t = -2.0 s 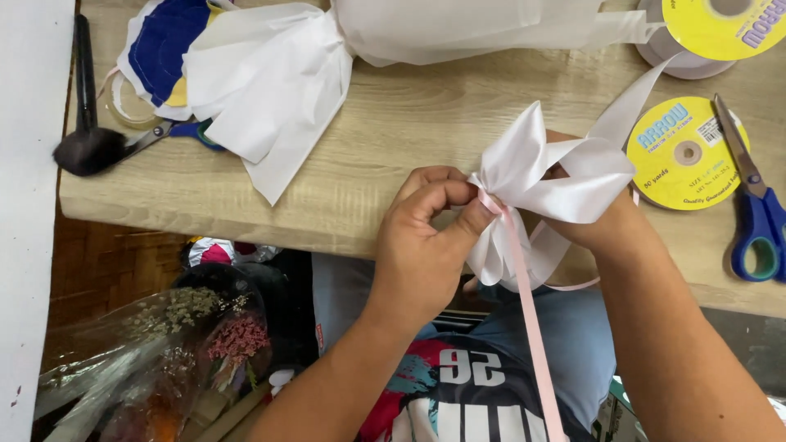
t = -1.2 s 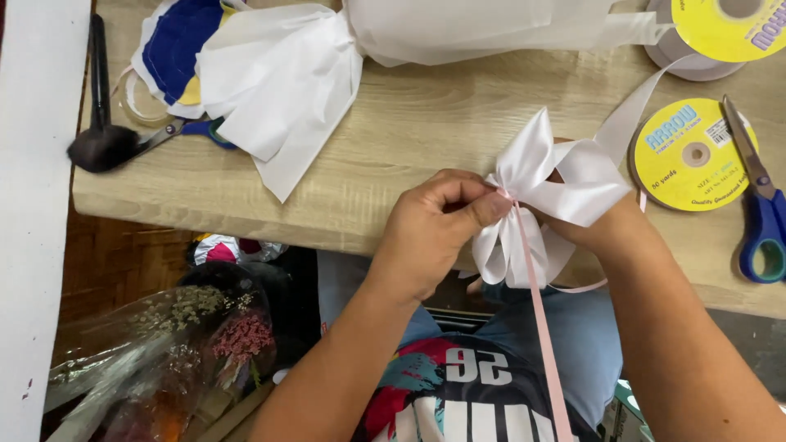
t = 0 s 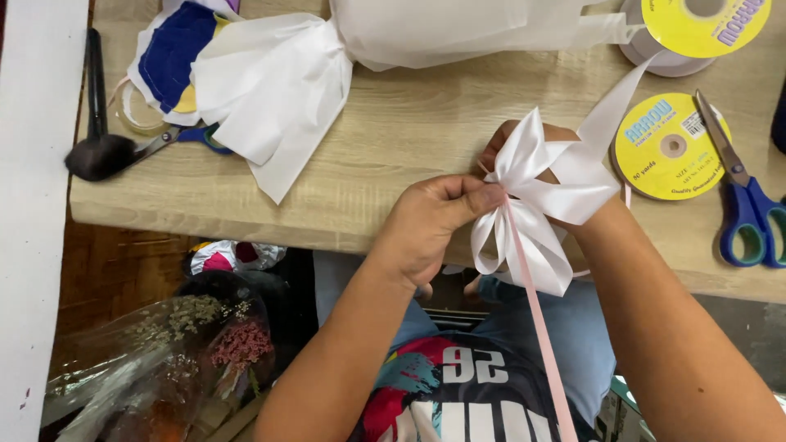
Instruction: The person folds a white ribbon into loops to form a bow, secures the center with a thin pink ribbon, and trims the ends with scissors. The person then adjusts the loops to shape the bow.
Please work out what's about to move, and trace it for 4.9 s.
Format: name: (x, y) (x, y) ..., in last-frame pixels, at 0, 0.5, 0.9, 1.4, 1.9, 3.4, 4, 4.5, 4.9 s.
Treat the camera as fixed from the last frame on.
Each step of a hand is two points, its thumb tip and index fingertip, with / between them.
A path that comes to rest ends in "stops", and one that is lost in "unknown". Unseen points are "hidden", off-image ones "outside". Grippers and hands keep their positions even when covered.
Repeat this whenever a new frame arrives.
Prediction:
white satin ribbon bow: (528, 196) (528, 204) (492, 185) (496, 199) (516, 237) (514, 272) (512, 259) (501, 272) (485, 279)
thin pink ribbon: (526, 270) (525, 278) (472, 257) (489, 254) (536, 281) (564, 263) (535, 260) (551, 255) (548, 298)
left hand: (504, 190)/(499, 197) (504, 197)/(500, 203) (473, 187)/(461, 194) (484, 220)/(466, 206) (506, 266)/(497, 235) (533, 269)/(525, 256) (506, 269)/(503, 246) (497, 267)/(499, 241) (486, 274)/(484, 261)
right hand: (498, 179)/(495, 171) (496, 179)/(492, 172) (581, 194)/(572, 173) (502, 207)/(496, 214) (540, 238)/(520, 228) (516, 269)/(533, 265) (545, 266)/(545, 260) (535, 249)/(534, 249) (531, 238)/(524, 234)

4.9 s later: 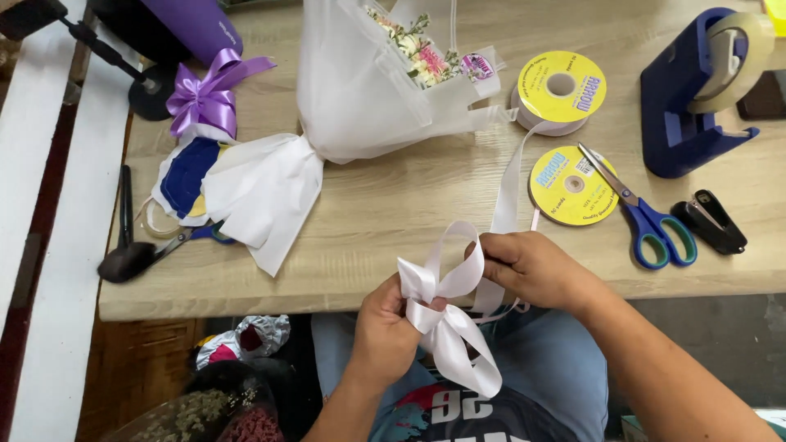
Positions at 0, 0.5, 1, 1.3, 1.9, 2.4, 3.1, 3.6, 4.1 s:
white satin ribbon bow: (445, 307) (434, 270) (428, 282) (424, 298) (456, 274) (456, 248) (445, 254) (432, 233) (429, 228)
thin pink ribbon: (497, 314) (503, 309) (451, 275) (449, 288) (435, 334) (442, 316) (442, 313) (435, 306) (428, 284)
left hand: (441, 301)/(439, 291) (429, 271)/(420, 261) (426, 284)/(425, 277) (422, 302)/(422, 293) (450, 280)/(443, 258) (450, 262)/(433, 245) (435, 270)/(426, 256) (430, 259)/(421, 242) (431, 248)/(421, 244)
right hand: (476, 268)/(472, 266) (469, 255)/(473, 254) (467, 269)/(469, 266) (466, 282)/(469, 277) (465, 242)/(460, 241) (438, 275)/(435, 274) (463, 277)/(464, 283) (452, 275)/(442, 268) (434, 296)/(427, 286)

